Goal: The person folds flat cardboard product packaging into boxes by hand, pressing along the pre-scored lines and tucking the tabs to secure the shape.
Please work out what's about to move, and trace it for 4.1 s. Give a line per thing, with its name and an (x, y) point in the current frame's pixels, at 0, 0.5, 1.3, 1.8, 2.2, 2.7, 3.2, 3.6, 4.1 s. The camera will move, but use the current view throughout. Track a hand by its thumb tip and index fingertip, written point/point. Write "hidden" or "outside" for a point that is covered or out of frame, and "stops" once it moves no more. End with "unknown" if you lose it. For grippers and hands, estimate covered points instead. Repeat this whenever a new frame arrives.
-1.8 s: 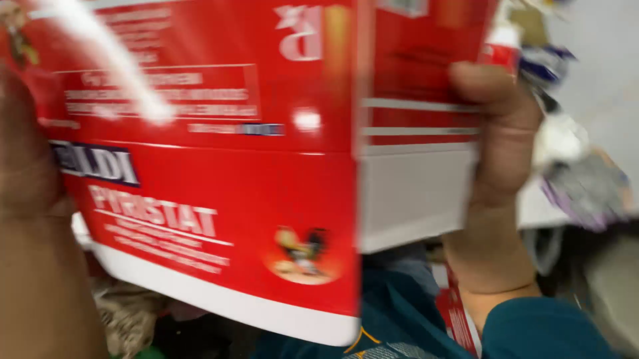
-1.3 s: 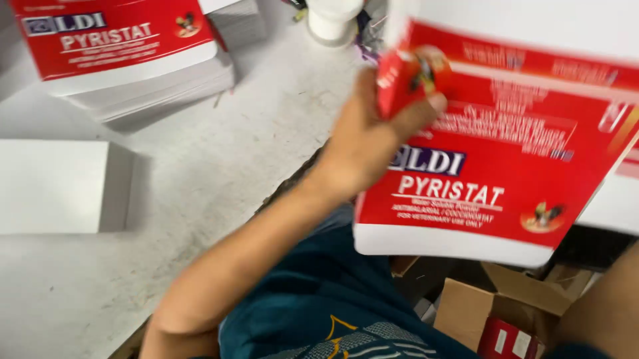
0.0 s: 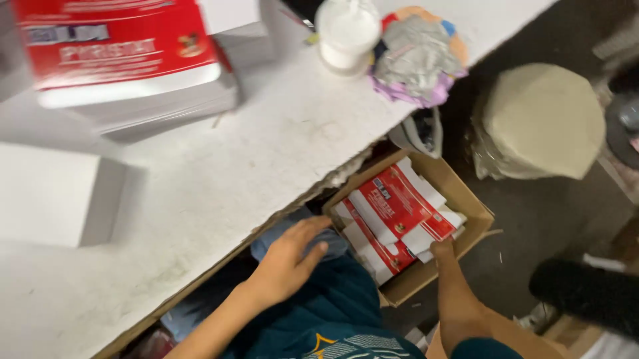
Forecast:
stack of flat red and white cartons: (404, 204) (345, 242) stops
right hand: (434, 242)/(440, 234) (182, 202)/(171, 182) outside (26, 246)/(24, 219) (75, 229)/(30, 153) outside (54, 312)/outside unknown

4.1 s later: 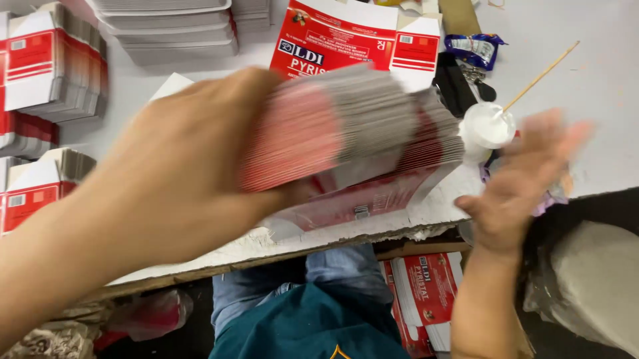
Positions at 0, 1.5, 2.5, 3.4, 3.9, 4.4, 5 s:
stack of flat red and white cartons: (344, 150) (345, 177) (443, 316) (407, 303) stops
partly folded red Pyristat carton: hidden hidden hidden (48, 221) (45, 226) (39, 233) (268, 217)
left hand: (292, 191)/(262, 107) (263, 236)/(253, 217) (479, 273)/(471, 255) (92, 308)/(83, 301) outside outside (178, 227)/(158, 193)
right hand: (442, 205)/(545, 132) (403, 223)/(418, 191) (434, 331)/(437, 332) (502, 270)/(534, 265) (276, 220)/(270, 199) (167, 234)/(147, 197) (342, 192)/(341, 171)

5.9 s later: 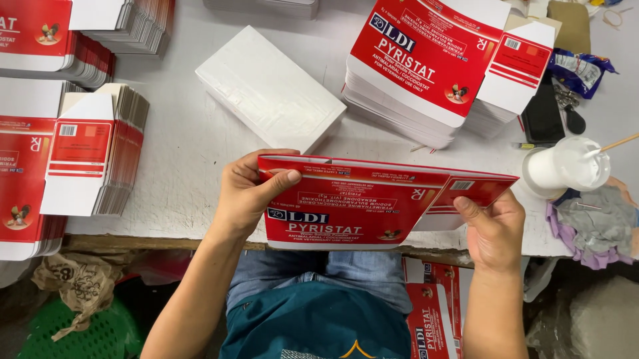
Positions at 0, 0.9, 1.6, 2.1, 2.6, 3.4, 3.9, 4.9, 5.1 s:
partly folded red Pyristat carton: (369, 199) (333, 170) (312, 190) (359, 189) (320, 174) (329, 213) (302, 202) (302, 198) (306, 193)
left hand: (295, 173)/(295, 156) (314, 226)/(314, 201) (333, 236)/(340, 208) (234, 234)/(213, 181) (213, 191)/(212, 186) (256, 188)/(214, 133) (364, 217)/(371, 197) (342, 208)/(316, 184) (304, 208)/(292, 185)
right hand: (460, 199)/(469, 178) (438, 191)/(458, 156) (405, 204)/(419, 169) (494, 204)/(523, 175) (450, 178)/(498, 143) (407, 189)/(411, 177) (399, 212)/(420, 194) (382, 209)/(401, 189) (396, 206)/(416, 186)

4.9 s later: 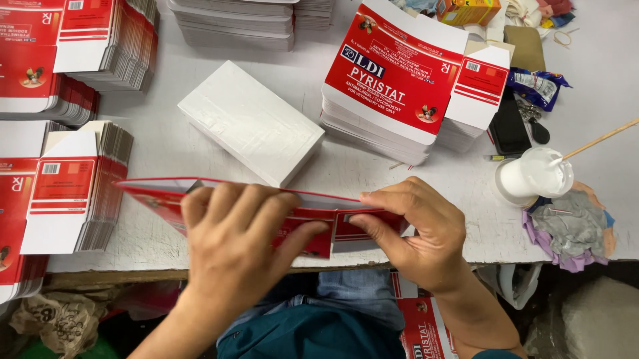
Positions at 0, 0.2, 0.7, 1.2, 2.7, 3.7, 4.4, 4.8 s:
partly folded red Pyristat carton: (280, 214) (283, 209) (287, 162) (306, 178) (299, 141) (303, 145) (313, 134) (310, 135)
left hand: (316, 220)/(290, 200) (281, 222)/(269, 202) (281, 208)/(292, 201) (340, 230)/(340, 211) (321, 182)/(315, 165) (330, 183)/(322, 163) (347, 177)/(336, 154) (348, 175)/(340, 158)
right hand: (353, 220)/(367, 200) (365, 216)/(380, 197) (383, 208)/(390, 213) (381, 208)/(384, 212) (581, 221)/(580, 209) (550, 202)/(549, 188) (481, 235)/(471, 201) (388, 224)/(379, 185)

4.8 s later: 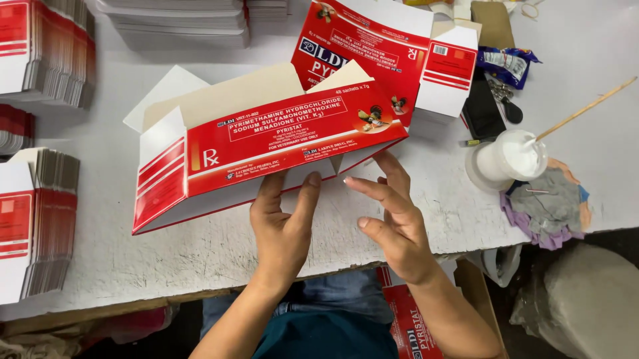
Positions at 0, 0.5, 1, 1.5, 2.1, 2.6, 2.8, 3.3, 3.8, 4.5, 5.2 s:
partly folded red Pyristat carton: (270, 140) (264, 141) (262, 142) (256, 143) (208, 186) (264, 233) (269, 251) (282, 264) (283, 256) (287, 252) (263, 257)
left hand: (315, 180)/(306, 161) (315, 178)/(307, 162) (316, 179)/(305, 162) (313, 178)/(301, 161) (266, 213)/(266, 217) (295, 250)/(296, 262) (307, 265)/(286, 238) (335, 256)/(336, 241) (328, 249)/(324, 231) (307, 222)/(281, 226) (314, 235)/(280, 239)
right hand: (362, 228)/(349, 188) (353, 218)/(339, 182) (360, 204)/(338, 177) (387, 207)/(367, 186) (531, 224)/(544, 230) (367, 249)/(381, 220) (379, 232)/(414, 190) (371, 236)/(411, 184) (368, 233)/(404, 179) (361, 219)/(389, 183) (348, 228)/(347, 188)

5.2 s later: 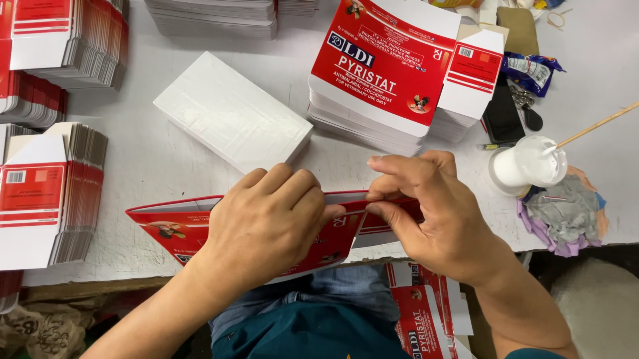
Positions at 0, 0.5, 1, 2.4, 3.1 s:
partly folded red Pyristat carton: (290, 227) (290, 227) (312, 235) (315, 226) (316, 222)
left hand: (340, 211)/(306, 213) (336, 212)/(303, 212) (350, 205)/(337, 196) (344, 220)/(359, 202) (365, 216)/(361, 207)
right hand: (372, 207)/(379, 164) (377, 213)/(384, 160) (392, 221)/(399, 152) (388, 215)/(401, 142) (389, 215)/(405, 143)

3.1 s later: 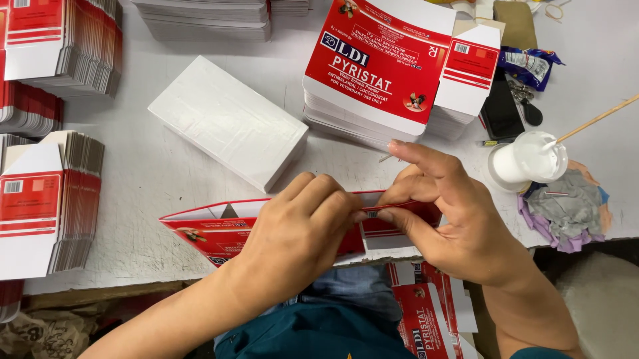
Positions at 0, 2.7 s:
partly folded red Pyristat carton: (305, 227) (20, 75)
right hand: (383, 217)/(395, 144) (107, 185)/(137, 143)

